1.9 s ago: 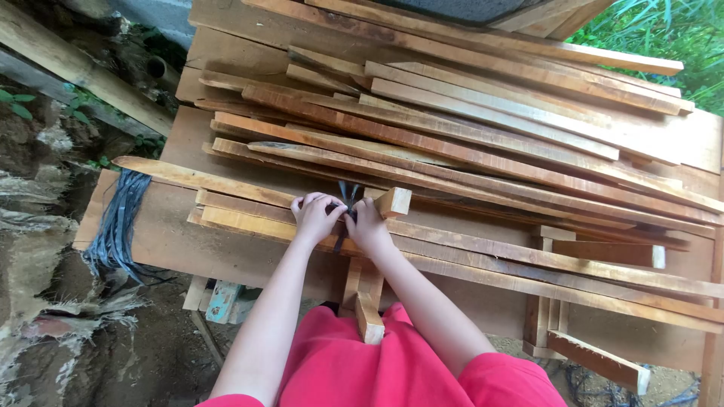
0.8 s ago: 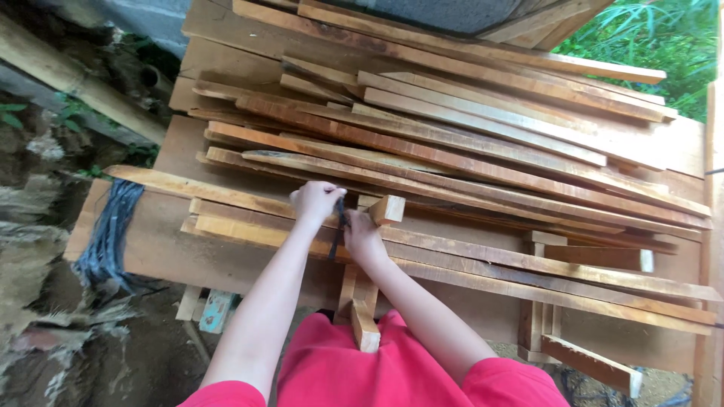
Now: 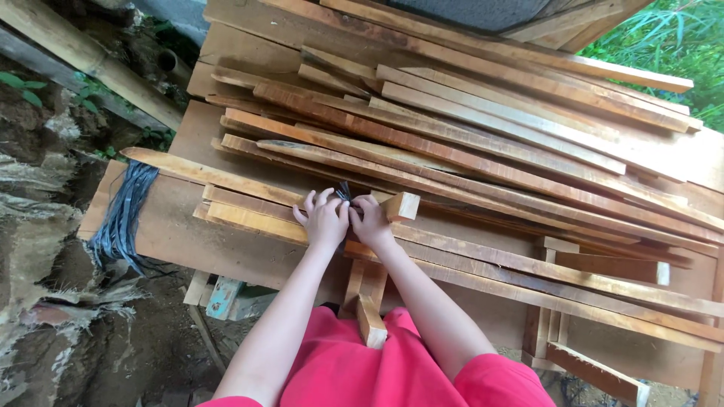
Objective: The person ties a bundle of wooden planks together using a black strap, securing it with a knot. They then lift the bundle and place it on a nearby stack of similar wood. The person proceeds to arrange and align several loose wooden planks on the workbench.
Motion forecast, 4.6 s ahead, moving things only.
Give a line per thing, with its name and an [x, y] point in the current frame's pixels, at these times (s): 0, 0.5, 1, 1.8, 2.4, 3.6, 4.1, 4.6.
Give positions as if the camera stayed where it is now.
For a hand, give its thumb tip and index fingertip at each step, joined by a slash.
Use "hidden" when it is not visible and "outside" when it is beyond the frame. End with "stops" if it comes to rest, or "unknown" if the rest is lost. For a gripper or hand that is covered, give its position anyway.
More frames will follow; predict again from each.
black strap: [345, 203] [349, 205] [352, 205] [358, 216] [351, 216] stops
left hand: [347, 204]/[342, 203] [346, 209]/[347, 204] [356, 210]/[355, 210] [360, 225]/[348, 205] [363, 252]/[340, 218] [192, 241]/[193, 235] [127, 218]/[124, 215] [128, 219]/[130, 218]
right hand: [349, 210]/[350, 205] [353, 201]/[351, 208] [356, 192]/[349, 201] [357, 245]/[361, 223] [380, 261]/[383, 233] [204, 247]/[211, 240] [143, 219]/[146, 216] [150, 214]/[155, 211]

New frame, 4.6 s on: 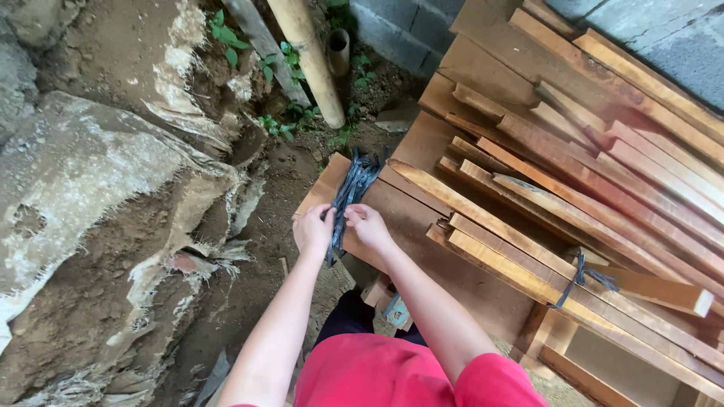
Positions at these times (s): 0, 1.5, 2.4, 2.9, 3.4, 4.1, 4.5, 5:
black strap: [338, 211] [639, 344] [661, 365] [673, 373] [692, 390] [629, 393] outside outside
left hand: [335, 211]/[332, 209] [630, 352]/[628, 336] [668, 397]/[665, 387] outside/[656, 406] outside/[586, 391] [613, 403]/[612, 405] outside [657, 354]/[642, 344]
right hand: [349, 211]/[348, 206] [652, 365]/[634, 357] outside/[670, 393] [672, 382]/[660, 378] [694, 399]/[679, 391] outside/[637, 405] [585, 394]/[572, 390] [575, 387]/[563, 380]

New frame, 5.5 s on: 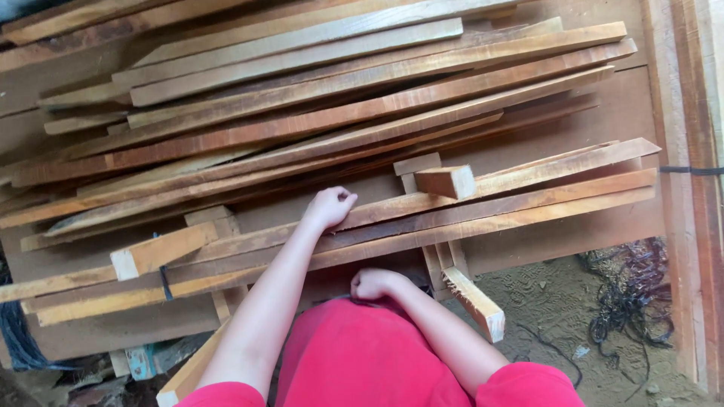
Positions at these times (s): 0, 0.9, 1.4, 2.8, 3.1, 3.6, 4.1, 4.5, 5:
black strap: [358, 300] [374, 303] [367, 299] [383, 286] [377, 270] [363, 221] [349, 197] [347, 179] [348, 192]
left hand: [353, 197]/[350, 199] [333, 218]/[330, 217] [360, 207]/[342, 210] [339, 185]/[348, 188] [341, 186]/[349, 188] [346, 192]/[352, 195] [349, 194]/[356, 199] [348, 188]/[354, 191] [343, 184]/[352, 188]
right hand: [352, 296]/[357, 301] [370, 255]/[365, 253] [369, 244]/[371, 236] [400, 324]/[394, 330] [396, 300]/[388, 311] [349, 164]/[346, 178] [338, 84]/[329, 96] [354, 211]/[355, 207] [368, 220]/[361, 221]

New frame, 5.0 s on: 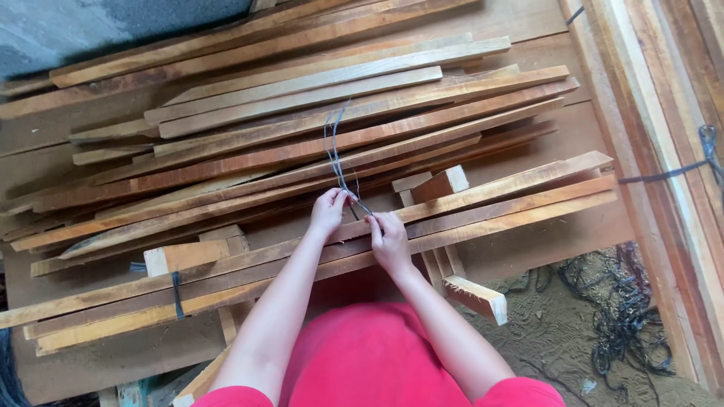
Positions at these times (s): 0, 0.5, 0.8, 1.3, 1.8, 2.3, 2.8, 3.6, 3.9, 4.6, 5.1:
black strap: [350, 197] [368, 185] [365, 194] [353, 190] [356, 183] [356, 182] [341, 170] [351, 202] [354, 202] stops
left hand: [344, 192]/[352, 196] [353, 180]/[361, 185] [365, 185]/[371, 187] [353, 175]/[360, 177] [342, 173]/[350, 177] [355, 180]/[360, 184] [368, 179]/[369, 182] [346, 194]/[355, 202] [358, 197]/[360, 200] [364, 209]/[364, 206] [365, 209]/[365, 207]
right hand: [370, 219]/[363, 220] [376, 189]/[368, 198] [357, 157]/[352, 165] [364, 210]/[364, 207] [368, 203]/[371, 207] [367, 200]/[367, 201] [361, 205]/[365, 213] [360, 201]/[365, 213] [364, 199]/[365, 210] [370, 213]/[363, 200] [373, 212]/[370, 214]

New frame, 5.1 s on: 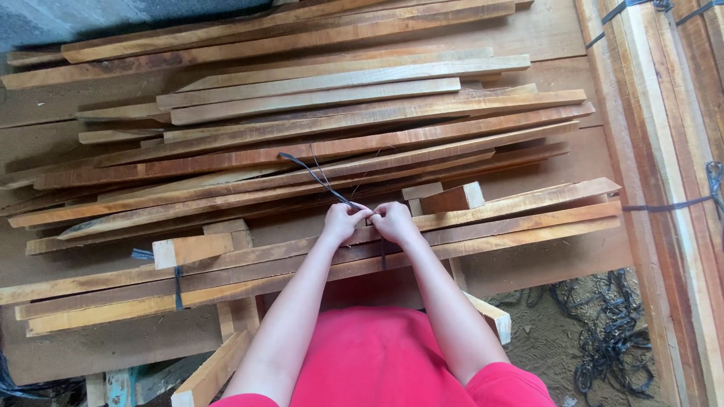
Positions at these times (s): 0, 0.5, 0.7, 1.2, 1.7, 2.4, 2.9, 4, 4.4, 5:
black strap: [361, 208] [360, 210] [359, 208] [360, 203] [362, 205] [356, 214] [354, 216] [367, 222] [367, 218] [364, 215]
left hand: [368, 215]/[368, 213] [364, 208]/[362, 205] [363, 205]/[361, 204] [364, 200]/[366, 212] [363, 201]/[363, 213] [352, 194]/[360, 203] [350, 191]/[353, 201] [368, 219]/[365, 221] [369, 220]/[366, 221] [365, 208]/[366, 222]
right hand: [376, 218]/[373, 220] [367, 225]/[366, 223] [368, 216]/[367, 214] [368, 208]/[365, 210] [366, 214]/[366, 213] [368, 238]/[367, 243] [367, 233]/[369, 235] [377, 231]/[378, 232] stops

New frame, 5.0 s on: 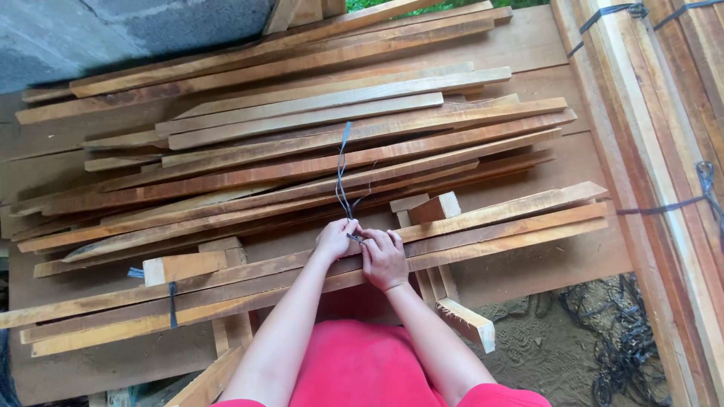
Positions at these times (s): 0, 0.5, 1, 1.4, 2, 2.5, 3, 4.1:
black strap: [353, 226] [356, 221] [356, 218] [354, 210] [355, 216] [362, 233] [359, 236] [369, 224]
left hand: [356, 219]/[358, 233] [361, 217]/[363, 227] [356, 211]/[356, 228] [355, 211]/[357, 228] [356, 214]/[356, 231] [363, 216]/[369, 224] [358, 241]/[366, 238] [368, 222]/[372, 226]
right hand: [361, 243]/[363, 245] [358, 241]/[359, 249] [360, 263]/[362, 264] [360, 260]/[364, 261] [361, 261]/[365, 263] [359, 260]/[362, 260] [359, 258]/[361, 259] [373, 232]/[365, 243]

